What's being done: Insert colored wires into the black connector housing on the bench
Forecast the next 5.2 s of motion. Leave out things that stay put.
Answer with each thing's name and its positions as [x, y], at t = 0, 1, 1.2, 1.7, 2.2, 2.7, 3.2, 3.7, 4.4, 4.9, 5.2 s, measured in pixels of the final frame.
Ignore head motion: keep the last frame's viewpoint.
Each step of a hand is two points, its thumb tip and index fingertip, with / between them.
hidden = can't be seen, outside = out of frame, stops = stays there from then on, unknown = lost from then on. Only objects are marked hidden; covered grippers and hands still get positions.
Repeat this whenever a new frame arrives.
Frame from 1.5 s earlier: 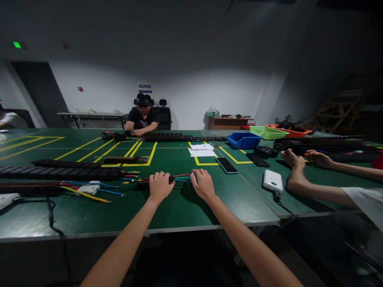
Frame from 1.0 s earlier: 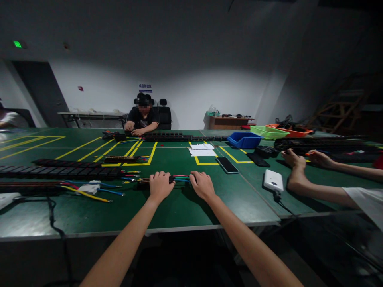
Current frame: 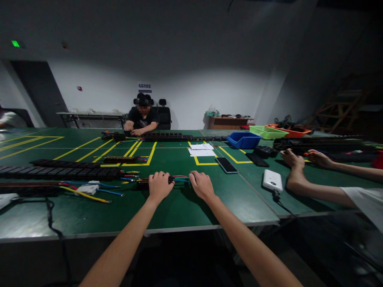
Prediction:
right hand: [190, 174]/[190, 175] [189, 177]/[187, 165] [189, 177]/[186, 166] [190, 175]/[189, 165] [191, 174]/[190, 174] [192, 175]/[189, 168] [192, 173]/[191, 168] [192, 173]/[189, 168] [191, 174]/[192, 182] [188, 176]/[188, 165] [188, 177]/[187, 164]

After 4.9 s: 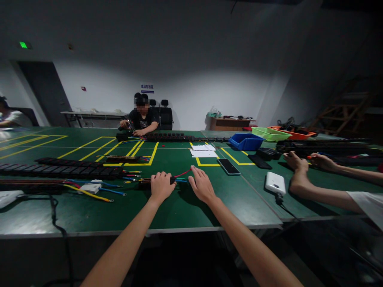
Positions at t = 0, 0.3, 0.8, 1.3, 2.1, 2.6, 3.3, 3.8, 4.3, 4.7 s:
right hand: [190, 177]/[190, 166] [190, 178]/[188, 164] [190, 176]/[189, 168] [192, 177]/[189, 167] [191, 176]/[191, 182] [192, 175]/[191, 179] [194, 173]/[193, 172] [194, 174]/[193, 173] [193, 175]/[192, 175] [194, 174]/[194, 171]

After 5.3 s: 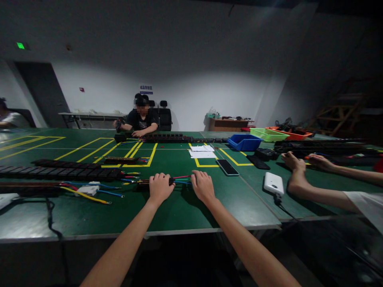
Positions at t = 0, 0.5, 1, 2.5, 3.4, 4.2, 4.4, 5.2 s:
right hand: [192, 175]/[192, 173] [191, 176]/[190, 175] [193, 175]/[192, 173] [189, 179]/[187, 167] [192, 175]/[192, 175] [192, 176]/[189, 173] [191, 177]/[189, 172] [191, 176]/[191, 178]

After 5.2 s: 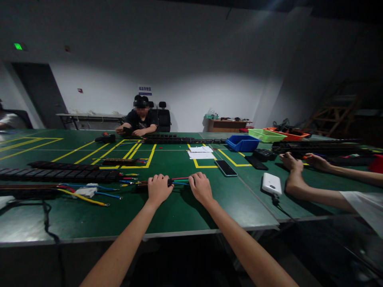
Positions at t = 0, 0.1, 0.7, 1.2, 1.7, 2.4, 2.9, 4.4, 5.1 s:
right hand: [190, 177]/[190, 180] [190, 177]/[189, 181] [191, 177]/[189, 170] [190, 178]/[188, 171] [189, 178]/[190, 183] [191, 178]/[190, 169] [192, 177]/[191, 175] [189, 181]/[190, 184] [190, 179]/[190, 179]

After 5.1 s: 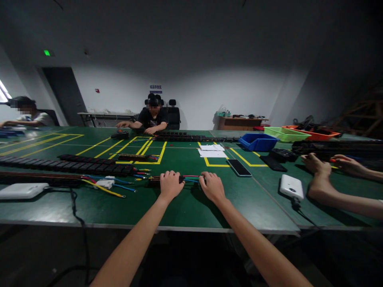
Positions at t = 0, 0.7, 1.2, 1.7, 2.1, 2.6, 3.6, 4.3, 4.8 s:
left hand: [183, 181]/[179, 178] [183, 180]/[179, 178] [183, 180]/[179, 177] [183, 180]/[179, 177] [183, 180]/[179, 177] [185, 180]/[180, 175] [173, 182]/[173, 174] [169, 185]/[164, 172] [178, 189]/[175, 177]
right hand: [200, 176]/[200, 176] [200, 177]/[202, 185] [200, 177]/[202, 180] [196, 183]/[199, 183] [195, 182]/[198, 184] [196, 183]/[198, 183] [200, 176]/[199, 172] [209, 181]/[208, 180] [209, 179]/[211, 183]

